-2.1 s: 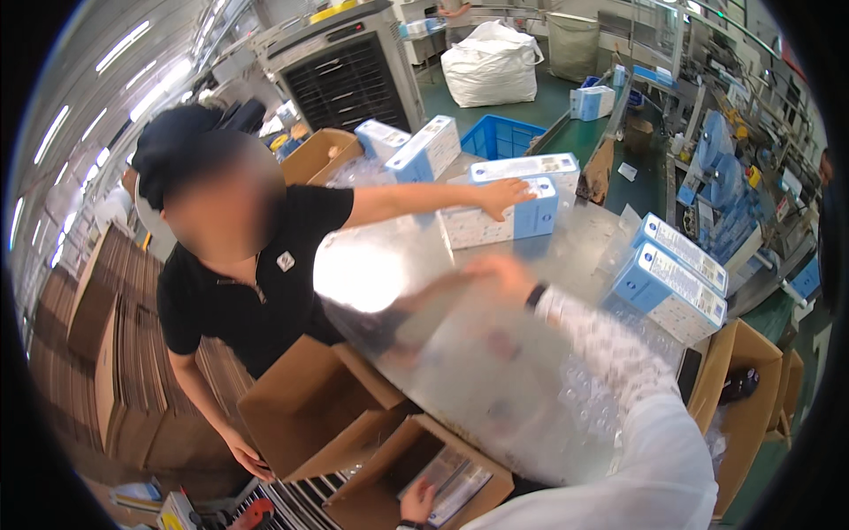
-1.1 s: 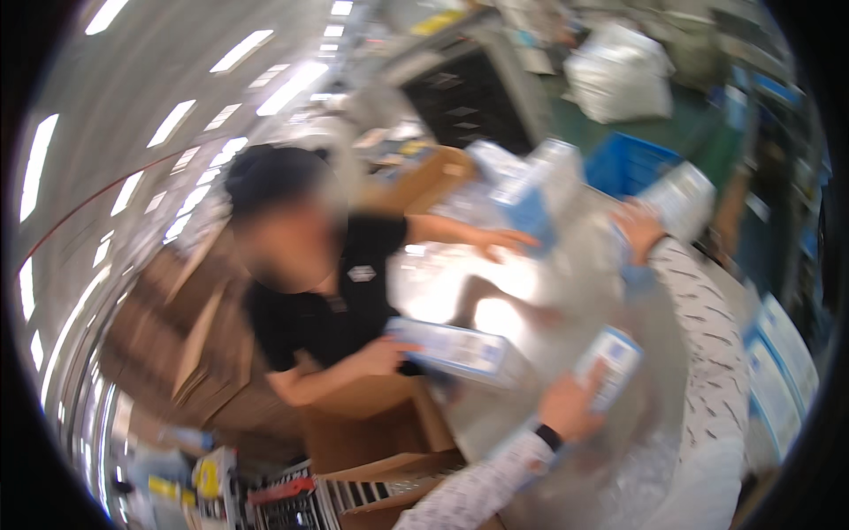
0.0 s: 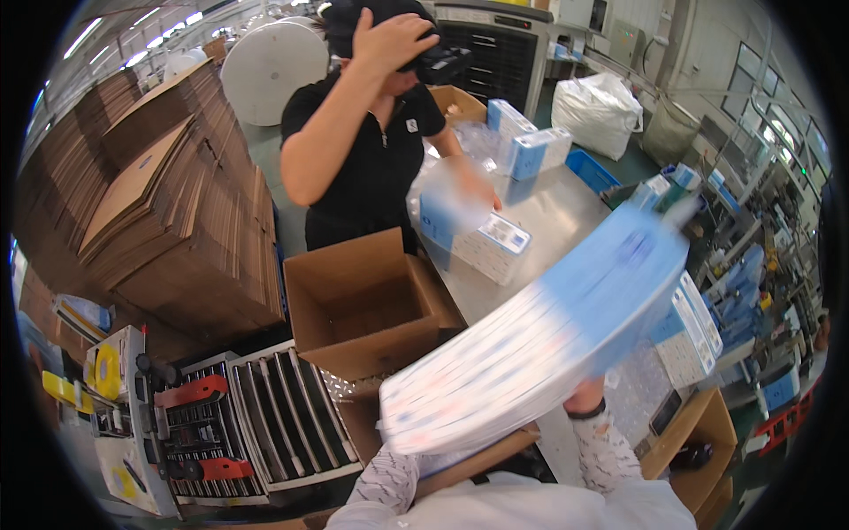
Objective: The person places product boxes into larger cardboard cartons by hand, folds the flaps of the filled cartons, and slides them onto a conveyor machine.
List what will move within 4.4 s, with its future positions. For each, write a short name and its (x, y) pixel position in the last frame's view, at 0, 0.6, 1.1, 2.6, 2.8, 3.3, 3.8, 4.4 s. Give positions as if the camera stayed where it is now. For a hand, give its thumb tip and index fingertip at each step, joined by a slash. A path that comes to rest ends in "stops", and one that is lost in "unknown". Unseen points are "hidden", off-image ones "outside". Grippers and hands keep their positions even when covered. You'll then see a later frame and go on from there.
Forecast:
blue and white product box: (537, 331) (471, 443) (461, 451) stops
blue and white product box: (478, 238) (478, 238) (471, 229) (407, 435) (444, 413) stops
blue and white product box: (650, 195) (650, 195) (619, 194) (447, 391) (436, 387) (423, 388) stops
left hand: (475, 428)/(464, 407) (464, 434)/(461, 432) (478, 246)/(505, 227) (456, 436)/(458, 420) (443, 439)/(445, 420) (401, 423)/(395, 387) (404, 420)/(395, 391) (375, 437)/(360, 430)
right hand: (565, 367)/(558, 341) (475, 334)/(468, 328) (548, 246)/(552, 224) (410, 409)/(389, 374) (407, 425)/(378, 419) (617, 353)/(616, 346) (643, 403)/(646, 394) (627, 410)/(642, 393)

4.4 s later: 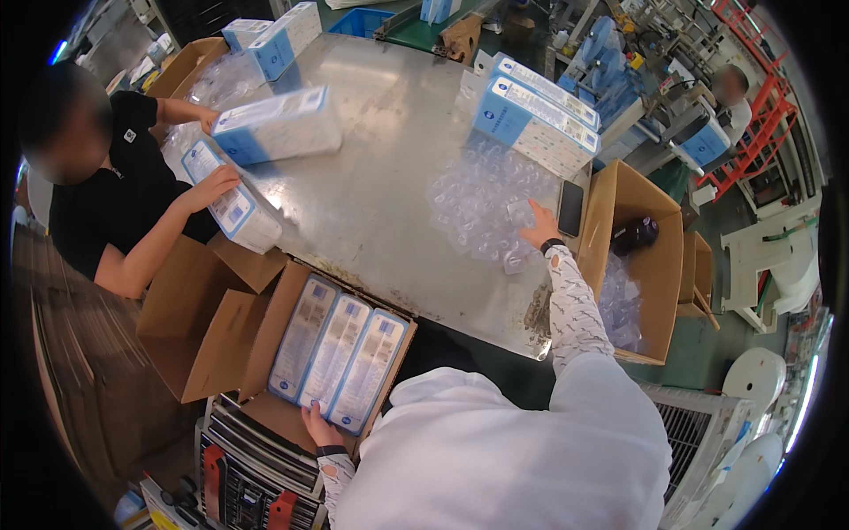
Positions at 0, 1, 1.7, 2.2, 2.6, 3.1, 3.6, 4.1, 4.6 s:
brown cardboard carton: (329, 358) (329, 358) (325, 361) (322, 347) (331, 379) (238, 466) (223, 501) outside outside
small clear plastic piece: (520, 213) (326, 379) hidden hidden hidden hidden hidden hidden hidden
left hand: (313, 403)/(303, 403) (370, 368)/(347, 362) (335, 398)/(331, 379) (365, 388)/(346, 372) (356, 406)/(340, 406) (244, 443)/(229, 454) (219, 482)/(216, 496) outside outside
right hand: (526, 227)/(532, 202) (320, 379)/(315, 373) (320, 308)/(292, 314) (338, 291)/(329, 283) (353, 295)/(345, 282) (253, 415)/(256, 413) (281, 451)/(264, 423) (377, 290)/(373, 286) (305, 329)/(295, 327)

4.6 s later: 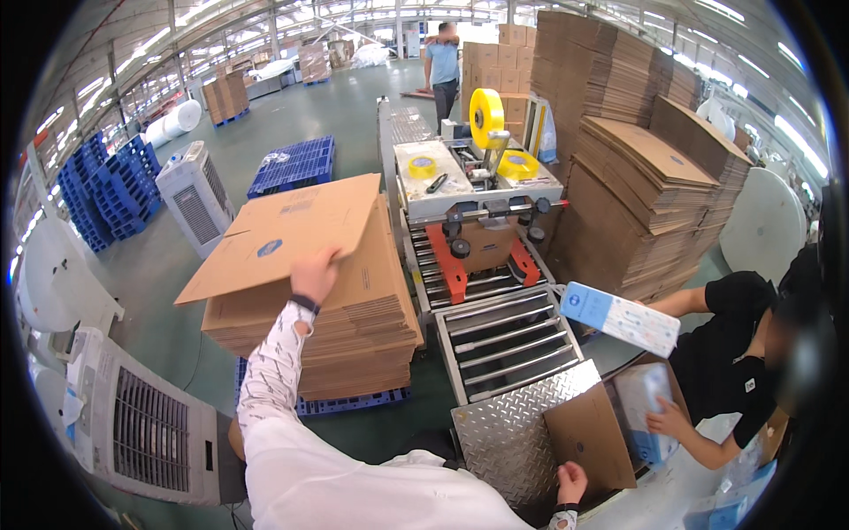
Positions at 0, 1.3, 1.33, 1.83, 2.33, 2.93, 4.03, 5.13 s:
brown cardboard carton: (281, 238) (562, 456) (550, 462) (548, 476) (527, 412) (560, 455) (515, 464) (515, 464)
left hand: (338, 270)/(343, 260) (493, 424)/(544, 409) (488, 440)/(539, 426) (520, 475)/(575, 460) (507, 312)/(511, 316) (552, 406)/(563, 391) unknown
right hand: (560, 467)/(568, 460) (605, 482)/(605, 477) (585, 476)/(585, 473) (606, 470)/(604, 477) (524, 464)/(533, 474) (555, 501)/(569, 504) unknown

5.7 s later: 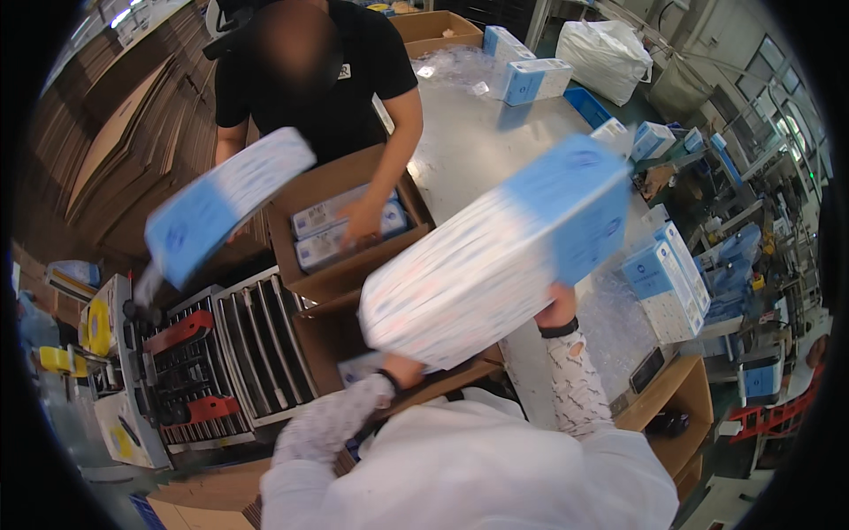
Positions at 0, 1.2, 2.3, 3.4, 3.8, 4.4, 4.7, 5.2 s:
blue and white product box: (371, 370) hidden hidden hidden (413, 320) (413, 320) hidden hidden
blue and white product box: (497, 254) hidden hidden hidden (430, 345) (430, 345) hidden hidden
blue and white product box: (610, 138) (521, 202) (424, 392) hidden hidden hidden hidden hidden
blue and white product box: (653, 140) (614, 154) (529, 268) (434, 378) stops
blue and white product box: hidden (675, 142) (675, 142) (526, 197) (504, 198) (357, 257) (426, 313) (419, 336)
blue and white product box: hidden hidden (654, 135) (654, 135) (625, 158) (572, 209) (591, 217) (438, 311)
left hand: (419, 367)/(431, 344) (527, 208)/(521, 169) (451, 355)/(442, 336) (500, 251)/(497, 218) (518, 178)/(509, 132) (283, 376)/(257, 325) (389, 371)/(328, 318) (421, 357)/(425, 334)
right hand: (540, 290)/(526, 258) (577, 156)/(579, 133) (566, 305)/(560, 269) (529, 171)/(539, 150) (563, 199)/(561, 182) (547, 257)/(513, 234) (663, 228)/(658, 201) (486, 339)/(479, 293)

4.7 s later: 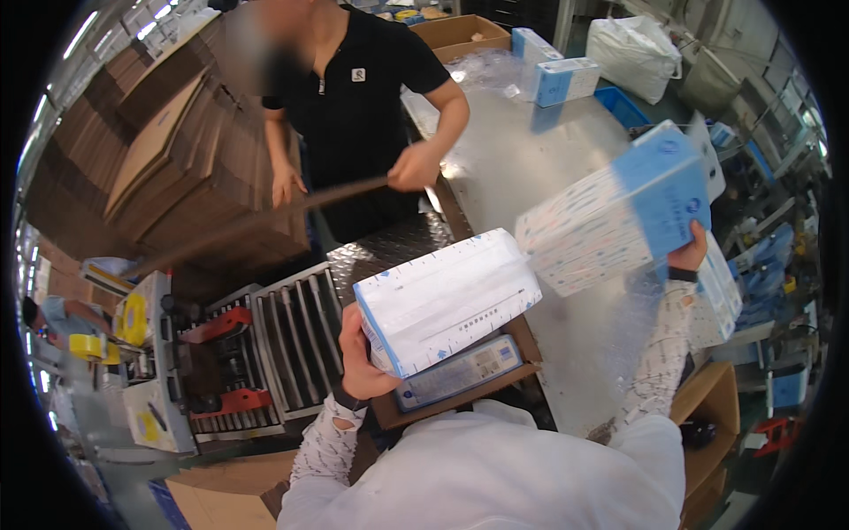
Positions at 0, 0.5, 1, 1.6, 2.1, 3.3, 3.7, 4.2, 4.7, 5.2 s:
brown cardboard carton: (451, 364) (451, 364) (451, 364) (451, 364) (451, 364) (436, 335) (431, 344) (306, 361) (229, 344) (210, 363)
blue and white product box: (447, 302) (446, 329) (445, 342) (445, 342) (445, 342) (445, 342) hidden hidden hidden hidden
blue and white product box: (617, 212) (456, 299) (429, 311) (429, 311) (429, 311) (429, 311) hidden hidden hidden hidden
small clear plastic piece: hidden hidden hidden (535, 283) (383, 352) hidden hidden hidden hidden hidden
left hand: (413, 361)/(355, 306) (452, 353)/(457, 331) (438, 365)/(435, 328) (463, 365)/(446, 333) (438, 369)/(418, 354) (432, 408)/(434, 369) (414, 381)/(378, 367) (278, 332)/(267, 340) (243, 323)/(221, 329) (245, 351)/(239, 349)
right hand: (689, 222)/(685, 194) (503, 329)/(496, 282) (600, 278)/(608, 268) (543, 279)/(547, 279) (379, 334)/(381, 349) (462, 351)/(467, 328) (490, 299)/(491, 279) (380, 353)/(380, 357) (262, 302)/(275, 278) (511, 390)/(516, 381)

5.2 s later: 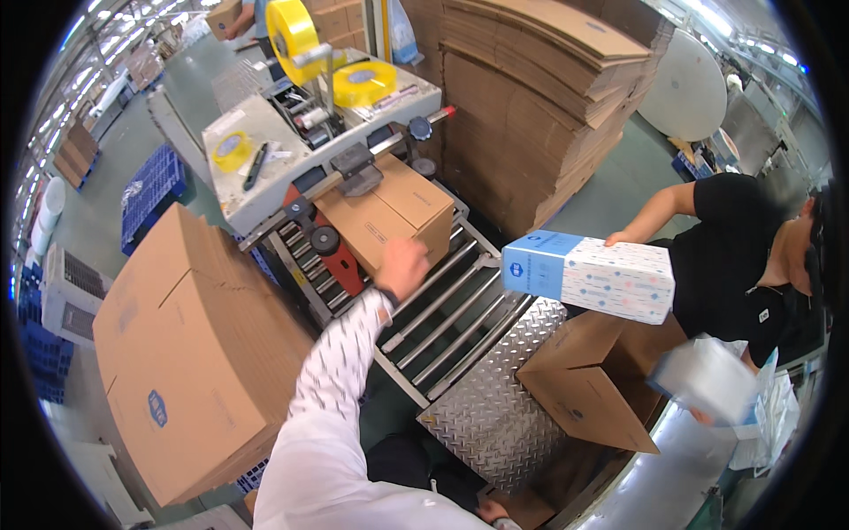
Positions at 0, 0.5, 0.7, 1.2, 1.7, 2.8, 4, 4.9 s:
brown cardboard carton: (172, 358) (203, 322) (225, 335) outside (549, 461) (589, 511) (556, 465) (498, 431)
left hand: (424, 263)/(423, 253) (258, 396)/(249, 358) (264, 454)/(258, 439) outside (567, 357)/(554, 306) (546, 491)/(580, 475) (559, 397)/(564, 359) (490, 405)/(527, 373)
right hand: (472, 510)/(480, 507) (501, 454)/(506, 449) (513, 438)/(514, 428) (510, 494)/(562, 467) (520, 518)/(544, 489) (638, 474)/(636, 470) (477, 454)/(505, 444) outside

